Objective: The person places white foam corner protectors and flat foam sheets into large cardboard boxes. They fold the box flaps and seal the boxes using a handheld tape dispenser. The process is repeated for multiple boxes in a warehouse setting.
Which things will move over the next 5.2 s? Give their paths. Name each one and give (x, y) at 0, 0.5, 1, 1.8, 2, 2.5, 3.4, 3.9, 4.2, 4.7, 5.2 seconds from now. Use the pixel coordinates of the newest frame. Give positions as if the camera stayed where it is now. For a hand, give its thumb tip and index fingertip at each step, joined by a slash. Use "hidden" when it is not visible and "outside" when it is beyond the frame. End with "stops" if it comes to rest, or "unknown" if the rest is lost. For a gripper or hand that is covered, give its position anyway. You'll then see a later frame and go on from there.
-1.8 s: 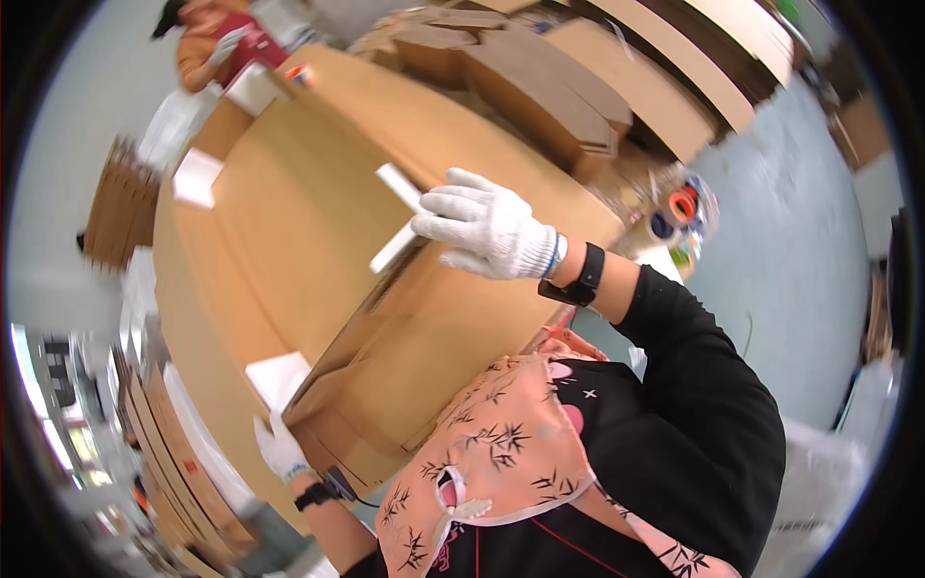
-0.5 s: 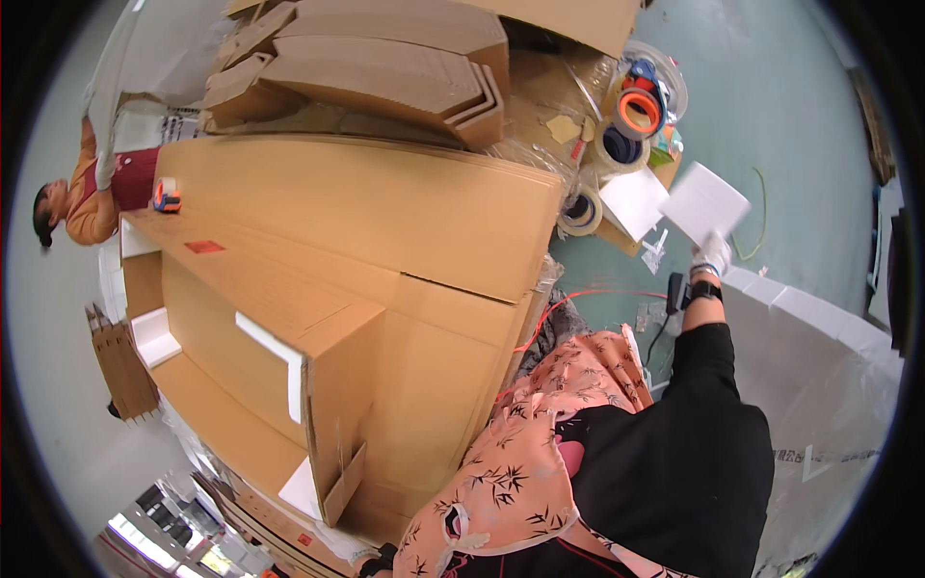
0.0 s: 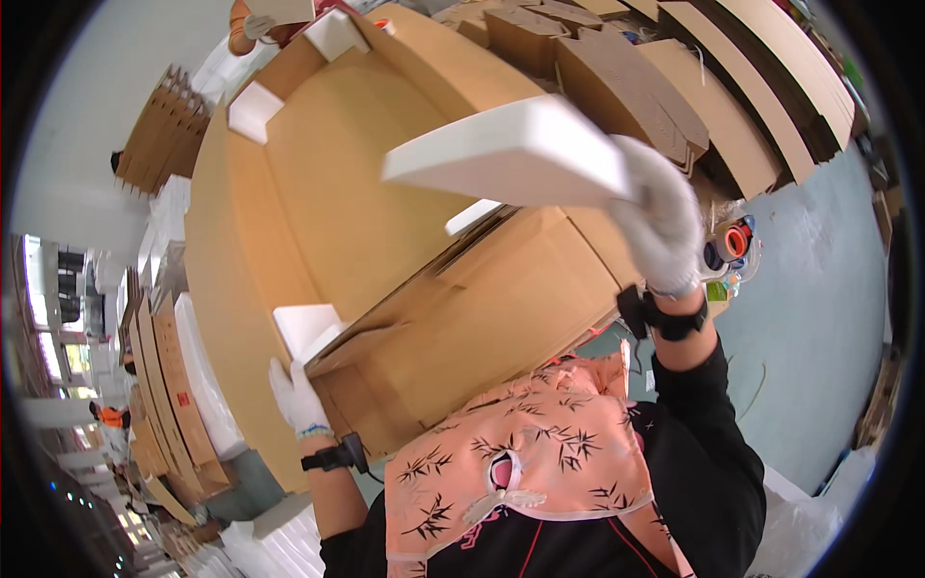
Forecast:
large cardboard box with foam corners: (340, 217) (367, 219) (357, 192) (347, 191) stops
small white foam square: (506, 156) (404, 268) (402, 257) (402, 257) (402, 257) (402, 257) (402, 257) (402, 257) (428, 221) (406, 287) (383, 284)
long cardboard strip: (740, 79) (740, 79) (747, 84) (752, 87) (751, 90) (772, 83) (309, 348) (255, 207) (248, 267) (257, 249) (265, 273)
left hand: (294, 365)/(275, 363) (305, 353)/(281, 344) (327, 371)/(320, 347) (502, 359)/(482, 348) (499, 367)/(481, 357) (461, 369)/(454, 359) (191, 437)/(197, 400) (206, 414)/(215, 403) (241, 481)/(244, 478) (244, 447)/(249, 440) (240, 399)/(244, 389)
right hand: (620, 196)/(634, 148) (456, 239)/(434, 220) (708, 383)/(717, 373) (784, 178)/(794, 172) (790, 174)/(789, 171) (830, 183)/(825, 177) (690, 242)/(662, 228) (396, 200)/(391, 171) (430, 202)/(423, 183) (428, 270)/(429, 254) (407, 132)/(391, 126)

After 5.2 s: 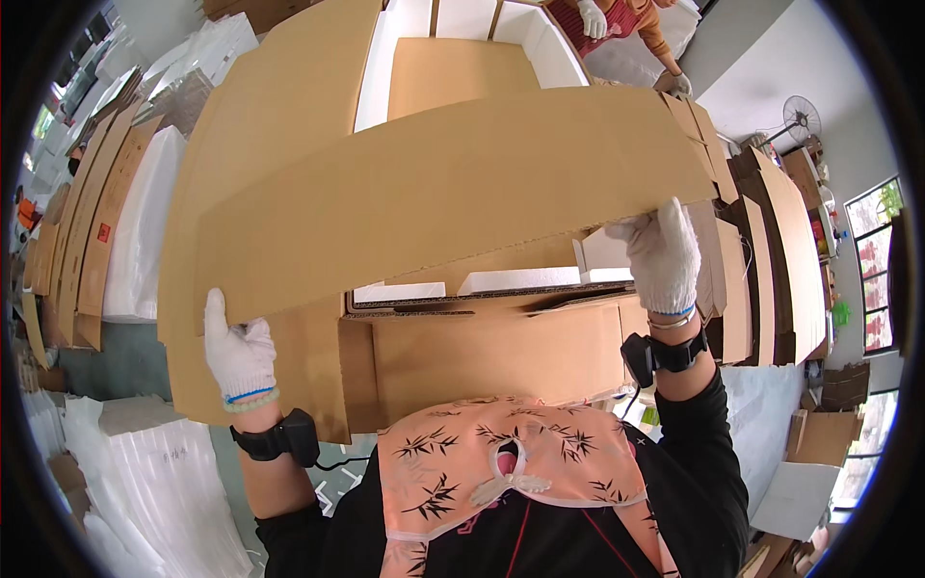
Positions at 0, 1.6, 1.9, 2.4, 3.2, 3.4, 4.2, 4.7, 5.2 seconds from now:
small white foam square: (520, 280) (502, 240) (496, 253) (556, 193) (508, 284) (503, 279) (526, 289) stops
long cardboard strip: (455, 188) (498, 265) (492, 273) (505, 274) (490, 272) stops
left hand: (214, 290)/(222, 280) (389, 240)/(376, 198) (387, 251)/(376, 207) (444, 282)/(425, 269) (455, 284)/(447, 265) (453, 305)/(446, 273) outside outside outside
right hand: (663, 202)/(638, 178) (511, 220)/(496, 192) (506, 240)/(507, 221) (642, 212)/(636, 145) (549, 294)/(536, 258) (525, 303)/(516, 243) (534, 253)/(528, 228) (493, 452)/(473, 442) (370, 567)/(341, 545)

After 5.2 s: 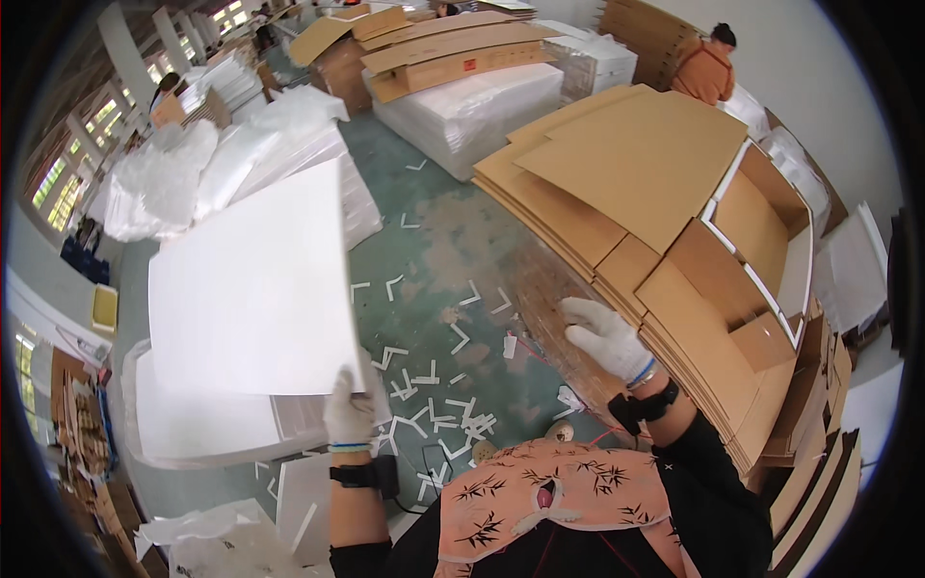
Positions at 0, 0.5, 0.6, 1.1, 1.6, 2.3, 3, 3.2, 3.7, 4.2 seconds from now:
large cardboard box with foam corners: (737, 246) (737, 246) (737, 246) (737, 246) (737, 246) (727, 235) (713, 208) (698, 194) (629, 172) (555, 108)
small white foam square: (757, 282) (757, 282) (757, 282) (757, 282) (757, 282) (757, 282) (732, 256) (684, 221) hidden hidden
long cardboard strip: (752, 263) (752, 263) (752, 263) (752, 263) (752, 263) (752, 263) (728, 243) (681, 208) hidden hidden
large white foam sheet: (253, 289) (750, 189) (792, 209) (800, 205) (764, 214) (754, 230) (758, 188) (722, 164) hidden hidden
left hand: (344, 374)/(350, 365) (676, 318)/(675, 304) (698, 298)/(697, 284) (727, 269)/(712, 262) (740, 276)/(733, 272) (555, 216)/(538, 219) (632, 115)/(623, 108) (605, 117)/(603, 107) (517, 162)/(527, 164) (436, 66)/(443, 60)
right hand: (572, 334)/(569, 304) (773, 299)/(760, 291) (807, 320)/(800, 314) (787, 301)/(790, 279) (754, 308)/(735, 290) (753, 356)/(745, 357) (770, 312)/(771, 316) (732, 271)/(731, 280) (695, 212)/(680, 209) (636, 148)/(625, 152)

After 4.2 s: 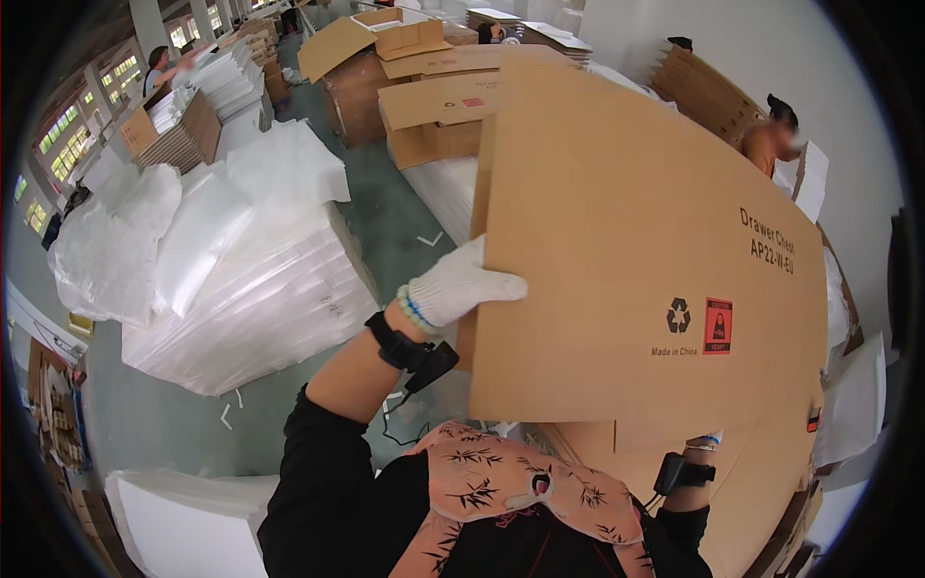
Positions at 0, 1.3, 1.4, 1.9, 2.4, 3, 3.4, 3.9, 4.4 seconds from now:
stack of white foam squares: hidden (828, 351) (828, 351) (828, 351) (828, 351) (828, 351) (800, 374) (795, 404) (819, 435)
left hand: (524, 288)/(533, 242) (546, 276)/(549, 277) (574, 306)/(578, 307) (670, 438)/(663, 441) (729, 400)/(715, 401) (759, 396)/(749, 385) (772, 392)/(762, 386) (747, 426)/(742, 427) (744, 483)/(742, 486)
right hand: (723, 375)/(708, 366) (556, 443)/(576, 435) (554, 494)/(574, 485) outside outside (771, 476)/(760, 473) (765, 450)/(769, 444) (756, 479)/(757, 474) (749, 550)/(745, 544)

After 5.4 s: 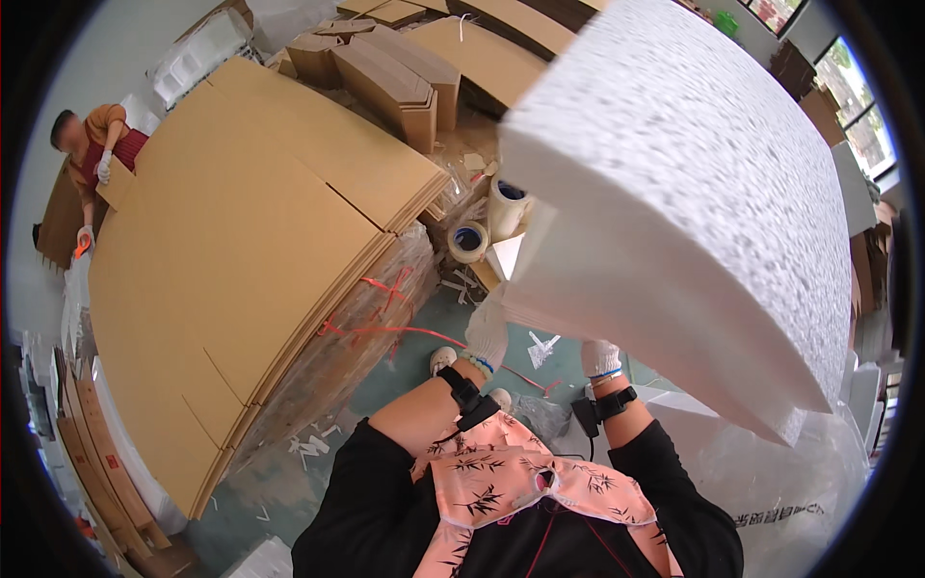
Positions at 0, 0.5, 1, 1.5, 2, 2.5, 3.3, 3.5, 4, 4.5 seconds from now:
stack of white foam squares: (665, 246) (633, 254) (614, 249) (614, 252) (578, 230) stops
large printed cardboard box blank: (238, 246) (238, 246) (238, 246) (238, 246) (238, 246) (227, 246) (238, 246) (237, 248) (225, 232) (214, 243)
left hand: (500, 301)/(501, 295) (508, 282)/(519, 277) (497, 268)/(500, 259) (475, 293)/(479, 287) (243, 471)/(233, 470) (188, 394)/(166, 368) (171, 342)/(151, 325) (155, 333)/(172, 336) (148, 341)/(165, 341) (155, 330)/(143, 305)
right hand: (588, 308)/(596, 296) (573, 312)/(575, 307) (551, 299)/(556, 293) (561, 306)/(565, 298) (495, 367)/(494, 361) (226, 423)/(234, 401) (317, 196)/(331, 173) (380, 142)/(410, 122) (305, 188)/(311, 158) (331, 153)/(338, 146)

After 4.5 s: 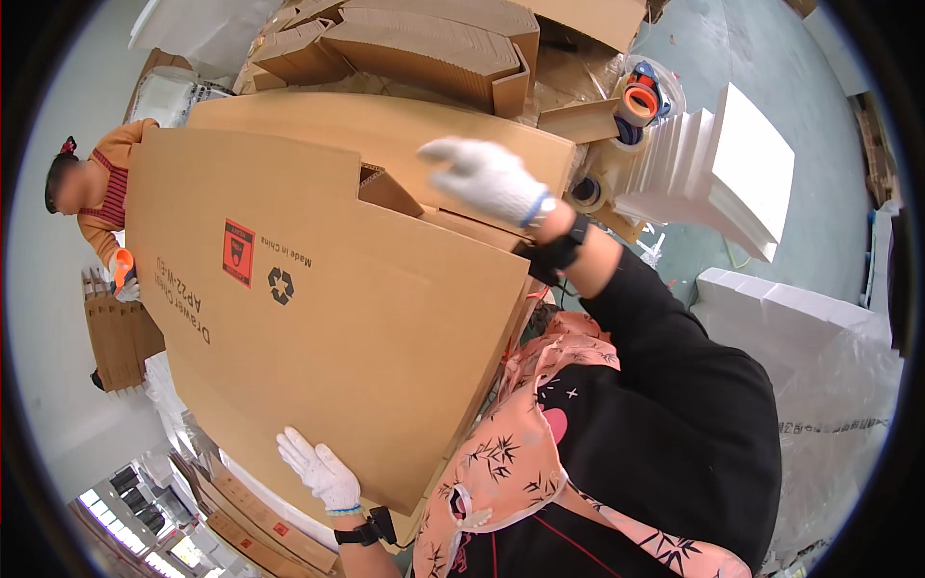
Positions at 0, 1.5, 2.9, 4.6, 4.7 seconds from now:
large printed cardboard box blank: (318, 318) (344, 307) (369, 291) (312, 290) (311, 291)
blue and orange tape dispenser: (640, 98) (419, 113) (445, 466) (461, 16) (455, 18)
left hand: (319, 447)/(287, 430) (320, 449)/(288, 431) (346, 404)/(299, 374) (414, 467)/(371, 462) (409, 468)/(370, 466)
right hand: (435, 175)/(432, 159) (437, 101)/(415, 95) (439, 459)/(427, 439) (474, 14)/(486, 10) (471, 14)/(485, 7)

